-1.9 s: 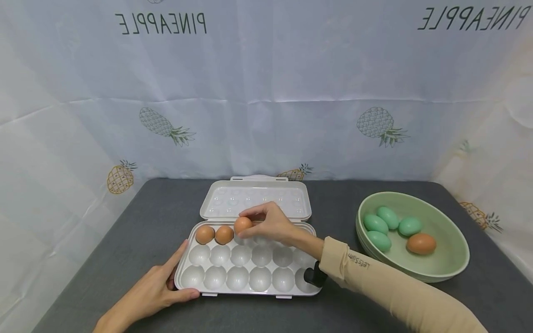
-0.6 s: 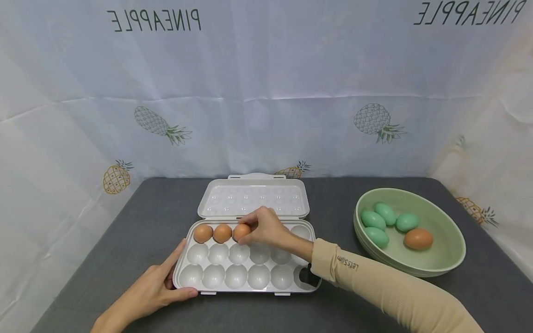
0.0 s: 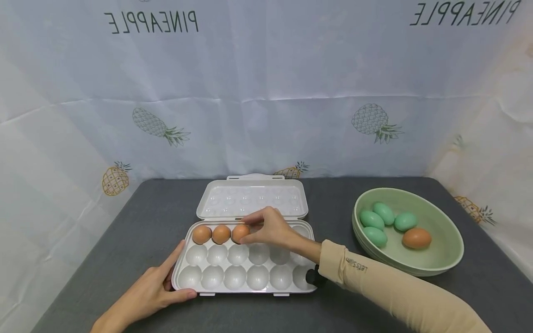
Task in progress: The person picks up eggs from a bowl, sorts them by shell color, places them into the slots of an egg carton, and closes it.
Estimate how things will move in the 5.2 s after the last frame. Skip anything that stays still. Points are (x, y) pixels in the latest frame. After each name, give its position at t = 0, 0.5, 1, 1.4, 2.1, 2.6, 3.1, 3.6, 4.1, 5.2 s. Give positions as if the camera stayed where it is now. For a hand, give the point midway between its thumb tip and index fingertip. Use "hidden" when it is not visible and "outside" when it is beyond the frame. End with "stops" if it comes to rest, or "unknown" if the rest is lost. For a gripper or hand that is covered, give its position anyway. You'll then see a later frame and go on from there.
brown egg: (416, 239) (416, 239) (416, 239) (416, 239) (416, 239) (416, 239) (418, 239) (415, 241) (402, 238) (389, 229)
right hand: (239, 234) (250, 223) (289, 207) (338, 205) (406, 224) (415, 233) (417, 240) (414, 242) (402, 239) (391, 228)

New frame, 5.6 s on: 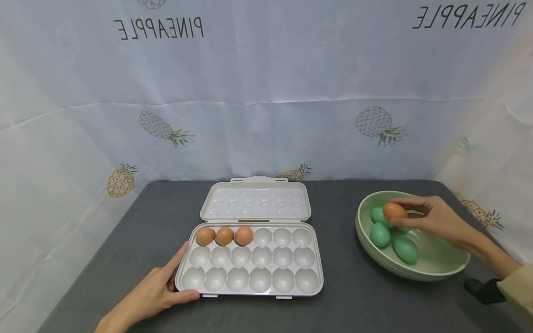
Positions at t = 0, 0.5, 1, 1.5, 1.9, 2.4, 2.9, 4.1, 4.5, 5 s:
brown egg: (395, 214) (390, 197) (361, 196) (331, 194) (310, 196) (275, 209) (262, 224) (262, 235) stops
right hand: (396, 214) (391, 197) (361, 196) (331, 193) (307, 196) (272, 210) (257, 227) (258, 238) stops

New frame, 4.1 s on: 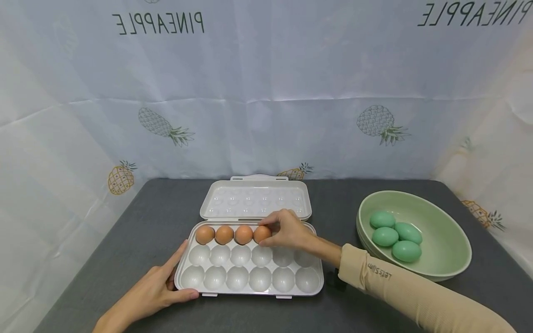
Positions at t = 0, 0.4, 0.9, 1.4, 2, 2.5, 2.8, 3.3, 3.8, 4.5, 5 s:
right hand: (258, 238) (257, 239) (257, 238) (260, 229) (306, 201) (355, 203) (382, 208) (398, 216) (391, 230) (375, 238) (372, 238)

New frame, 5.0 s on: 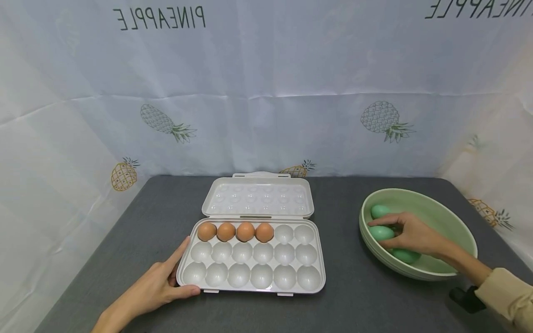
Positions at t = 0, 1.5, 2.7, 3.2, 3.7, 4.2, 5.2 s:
green egg: (382, 235) (366, 203) (317, 203) (280, 207) (240, 214) (215, 226) (201, 248)
right hand: (375, 237) (363, 203) (311, 204) (275, 209) (232, 216) (205, 230) (192, 256)

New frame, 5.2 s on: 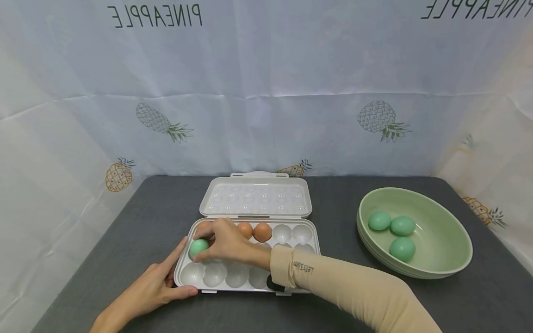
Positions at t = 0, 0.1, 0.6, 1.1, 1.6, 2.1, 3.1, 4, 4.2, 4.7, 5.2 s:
right hand: (189, 257) (190, 257) (190, 258) (191, 240) (251, 194) (300, 188) (389, 209) (379, 222) (375, 225) stops

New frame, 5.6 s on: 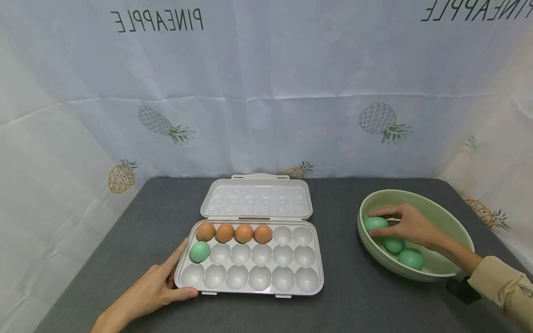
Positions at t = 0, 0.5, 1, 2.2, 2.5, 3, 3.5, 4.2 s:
green egg: (376, 226) (376, 214) (370, 202) (305, 196) (283, 198) (254, 205) (243, 216) (218, 241)
right hand: (371, 228) (375, 214) (371, 201) (301, 194) (280, 199) (250, 207) (235, 217) (209, 246)

